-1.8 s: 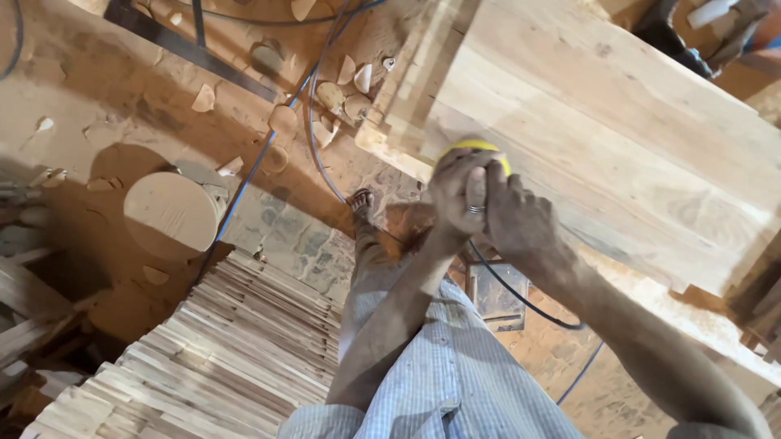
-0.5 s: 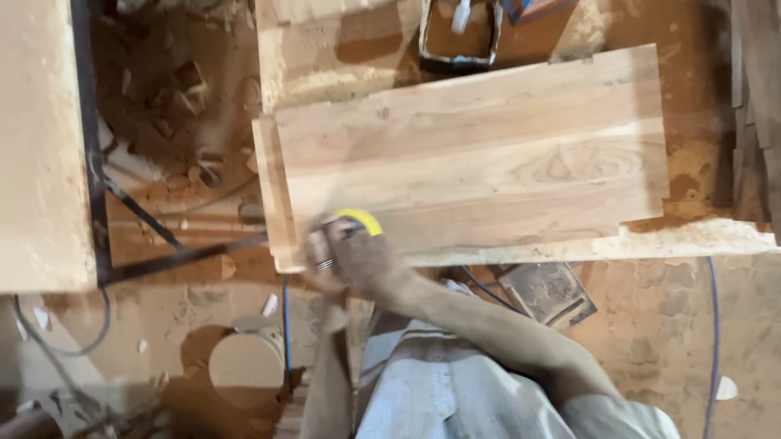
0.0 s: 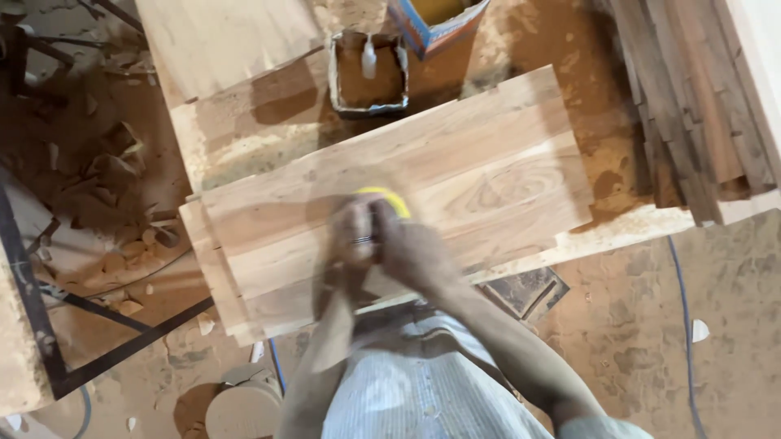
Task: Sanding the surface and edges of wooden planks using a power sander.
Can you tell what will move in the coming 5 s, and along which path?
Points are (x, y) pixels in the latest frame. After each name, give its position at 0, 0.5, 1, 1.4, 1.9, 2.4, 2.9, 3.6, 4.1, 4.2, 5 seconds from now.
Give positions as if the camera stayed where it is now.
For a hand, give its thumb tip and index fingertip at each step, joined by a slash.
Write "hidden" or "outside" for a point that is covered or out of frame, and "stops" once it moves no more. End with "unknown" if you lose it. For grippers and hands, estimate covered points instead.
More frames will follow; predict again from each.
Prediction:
yellow and black air sander: (379, 215) (530, 131) (280, 230) (238, 194) (483, 99) (555, 156) (520, 184) (496, 203) (497, 206) (495, 207) (492, 213)
small white glue bottle: (369, 57) (369, 57) (369, 57) (369, 57) (369, 57) (369, 57) (364, 57) (435, 117) (491, 121) (492, 121) (464, 119)
left hand: (365, 212)/(378, 206) (574, 100)/(581, 103) (255, 234)/(269, 219) (195, 190)/(224, 179) (493, 55)/(509, 64) (407, 65)/(408, 78) (373, 59)/(365, 62) (446, 122)/(435, 110) (496, 128)/(488, 116) (497, 127)/(490, 116) (474, 122)/(470, 118)
right hand: (381, 246)/(384, 202) (545, 141)/(579, 115) (282, 249)/(274, 211) (233, 208)/(228, 173) (477, 112)/(505, 75) (539, 177)/(589, 151) (514, 212)/(552, 176) (555, 178)/(538, 159) (483, 229)/(520, 191) (482, 232)/(518, 194) (482, 218)/(497, 187)

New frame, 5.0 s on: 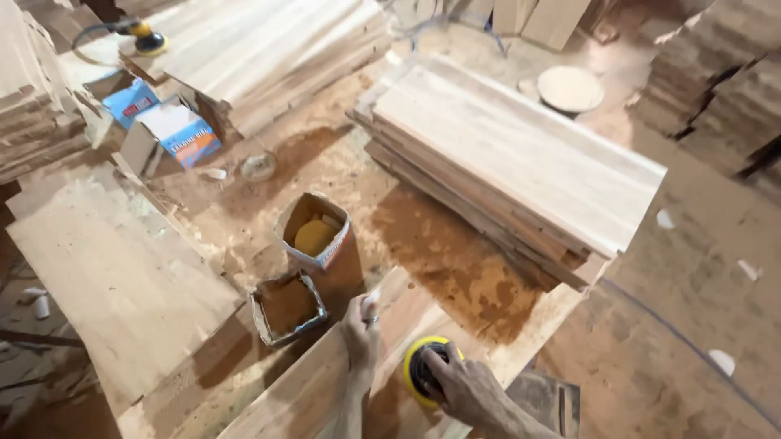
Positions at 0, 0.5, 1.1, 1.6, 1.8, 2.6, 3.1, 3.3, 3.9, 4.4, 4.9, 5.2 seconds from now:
yellow and black air sander: (433, 371) (422, 289) (421, 287) (464, 283) (453, 258) (454, 246) (459, 333) (458, 354) (395, 378) (344, 383) (284, 408) (290, 403)
small white glue bottle: (370, 302) (362, 291) (356, 309) (350, 367) (356, 385) (337, 419) outside outside (275, 418) (266, 426) outside outside
left hand: (379, 300)/(377, 296) (364, 290)/(370, 291) (358, 310)/(362, 306) (351, 361)/(357, 360) (358, 381)/(362, 379) (338, 414)/(340, 411) outside outside (288, 399)/(276, 411) (279, 412)/(263, 415) outside outside
right hand: (427, 381)/(425, 345) (419, 297)/(422, 265) (418, 290)/(422, 263) (462, 287)/(469, 258) (450, 261)/(457, 234) (453, 250)/(461, 217) (459, 341)/(468, 307) (457, 365)/(459, 320) (388, 390)/(391, 346) (341, 398)/(340, 354) (280, 421)/(269, 383) (291, 417)/(274, 378)

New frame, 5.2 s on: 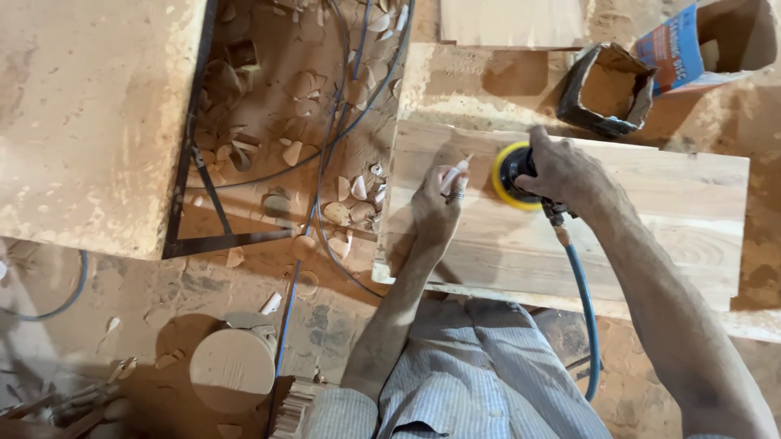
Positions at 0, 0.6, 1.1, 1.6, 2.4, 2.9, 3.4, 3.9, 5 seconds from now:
yellow and black air sander: (522, 174) (485, 166) (539, 182) (515, 163) (448, 136) (452, 142) (394, 126) (421, 222) (687, 285)
small white glue bottle: (454, 177) (410, 168) (431, 137) (423, 138) (392, 149) (389, 148) (303, 216) (326, 221) (594, 92)
left hand: (464, 172)/(452, 169) (417, 165)/(410, 169) (442, 132)/(424, 131) (430, 132)/(418, 138) (393, 139)/(390, 151) (390, 138)/(385, 148) (302, 214)/(303, 216) (326, 226)/(333, 225) (618, 81)/(603, 92)
right hand: (519, 183)/(535, 145) (481, 180)/(500, 136) (531, 192)/(561, 158) (510, 173)/(536, 136) (445, 142)/(449, 103) (445, 150)/(456, 114) (390, 134)/(390, 90) (409, 238)/(412, 202) (677, 293)/(712, 283)

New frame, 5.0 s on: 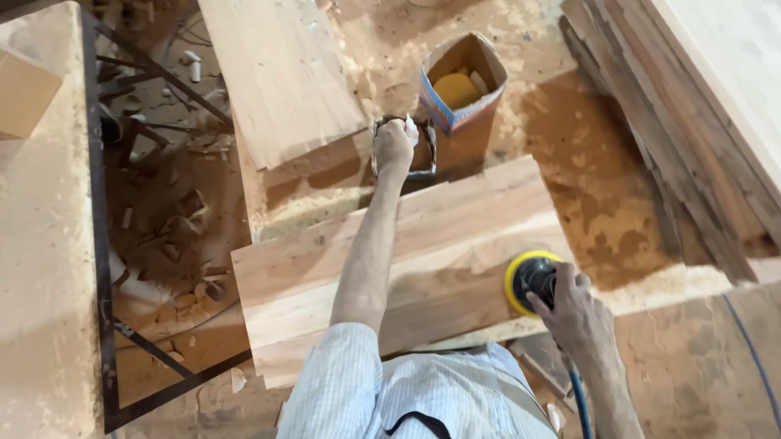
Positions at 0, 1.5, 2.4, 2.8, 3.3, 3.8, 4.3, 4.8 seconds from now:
yellow and black air sander: (538, 283) outside (607, 409) (603, 418) (613, 396) outside (585, 424) (452, 302)
wide knotted wooden plank: (405, 268) (330, 391) (319, 365) (318, 360) (323, 351) (367, 365) (350, 338) (340, 339)
small white glue bottle: (410, 129) (374, 182) stops
left hand: (413, 118)/(410, 130) (449, 423)/(391, 389) (465, 377)/(424, 375) (443, 359)/(430, 365) (465, 387)/(415, 382) (495, 397)/(434, 360) (334, 346)/(280, 316) (199, 391)/(169, 355)
right hand: (529, 296)/(561, 271) outside (602, 396)/(650, 373) (602, 419)/(652, 398) (595, 378)/(603, 335) outside (576, 415)/(696, 396) (431, 296)/(461, 260)

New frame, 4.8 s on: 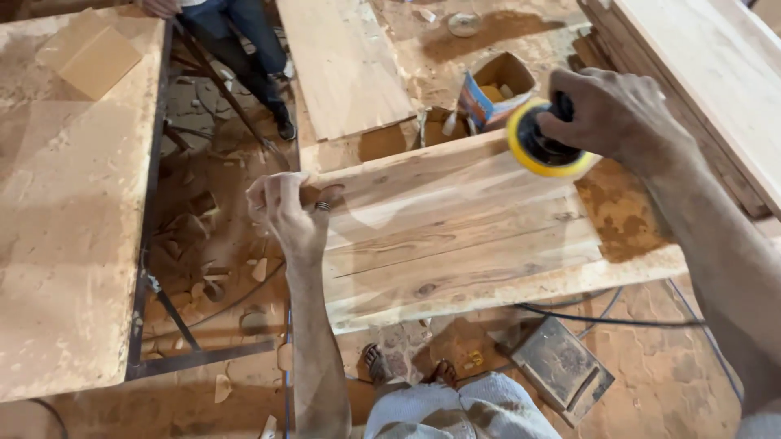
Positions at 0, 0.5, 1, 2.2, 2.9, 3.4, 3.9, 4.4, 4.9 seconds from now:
yellow and black air sander: (552, 134) (449, 148) (421, 172) (522, 141) (543, 166) (493, 159) (398, 173) (564, 120) (470, 145)
wide knotted wooden plank: (445, 189) (500, 174) (491, 180) (474, 175) (474, 187) (480, 204) (485, 186) (475, 183) (476, 176)
left hand: (344, 193)/(309, 182) (368, 201)/(336, 191) (340, 205)/(328, 194) (364, 202)/(332, 190) (364, 213)/(327, 204) (365, 210)/(328, 207) (337, 184)/(329, 176) (340, 181)/(330, 183) (335, 185)/(324, 171)
right hand: (541, 122)/(561, 102) (429, 132)/(452, 114) (400, 156)/(406, 124) (518, 136)/(542, 107) (534, 160)/(555, 130) (467, 139)/(468, 129) (376, 198)/(389, 156) (558, 101)/(611, 69) (462, 145)/(503, 98)

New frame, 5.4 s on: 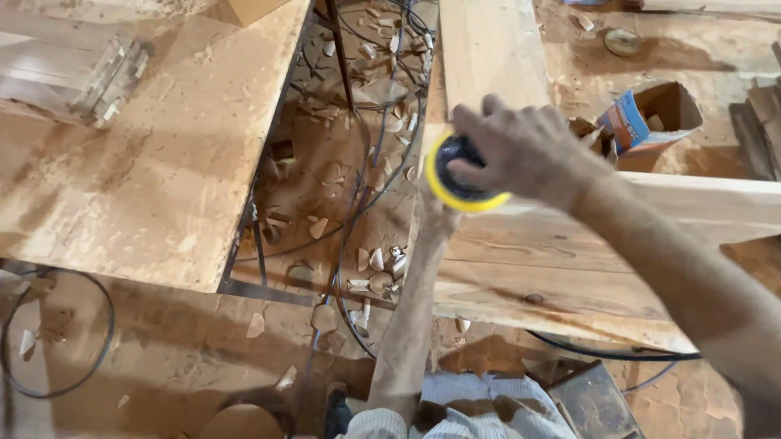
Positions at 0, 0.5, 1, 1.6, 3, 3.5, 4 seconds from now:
yellow and black air sander: (467, 168) (456, 145) (489, 139) (488, 161) outside (658, 403) (683, 425)
wide knotted wooden plank: (622, 207) (617, 191) (622, 184) (592, 210) hidden outside (669, 252)
left hand: (466, 178)/(458, 152) (464, 183)/(451, 155) (467, 174)/(434, 167) (387, 169)/(417, 160) unknown
right hand: (449, 164)/(467, 129) (442, 145)/(459, 109) (471, 119)/(477, 116) (471, 189)/(477, 159) outside (688, 416)/(689, 401) (712, 434)/(710, 426)

